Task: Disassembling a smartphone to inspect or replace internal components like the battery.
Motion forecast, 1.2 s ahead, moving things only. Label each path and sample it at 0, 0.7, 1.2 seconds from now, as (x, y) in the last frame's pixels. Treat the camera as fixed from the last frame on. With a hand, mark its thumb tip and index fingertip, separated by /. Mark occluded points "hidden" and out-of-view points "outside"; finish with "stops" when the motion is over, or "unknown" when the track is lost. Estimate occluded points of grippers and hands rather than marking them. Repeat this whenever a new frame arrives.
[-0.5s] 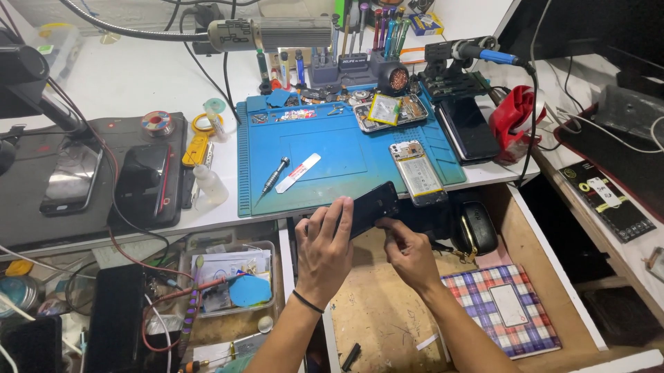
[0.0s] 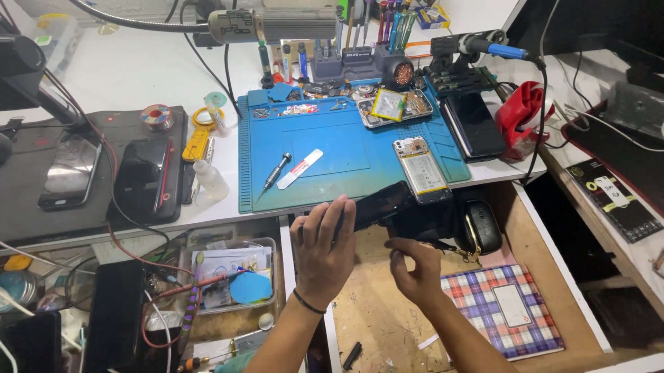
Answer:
left hand: (348, 225)/(358, 203) (345, 232)/(351, 197) (335, 235)/(354, 201)
right hand: (395, 251)/(383, 245) (396, 248)/(384, 223) (392, 244)/(381, 224)

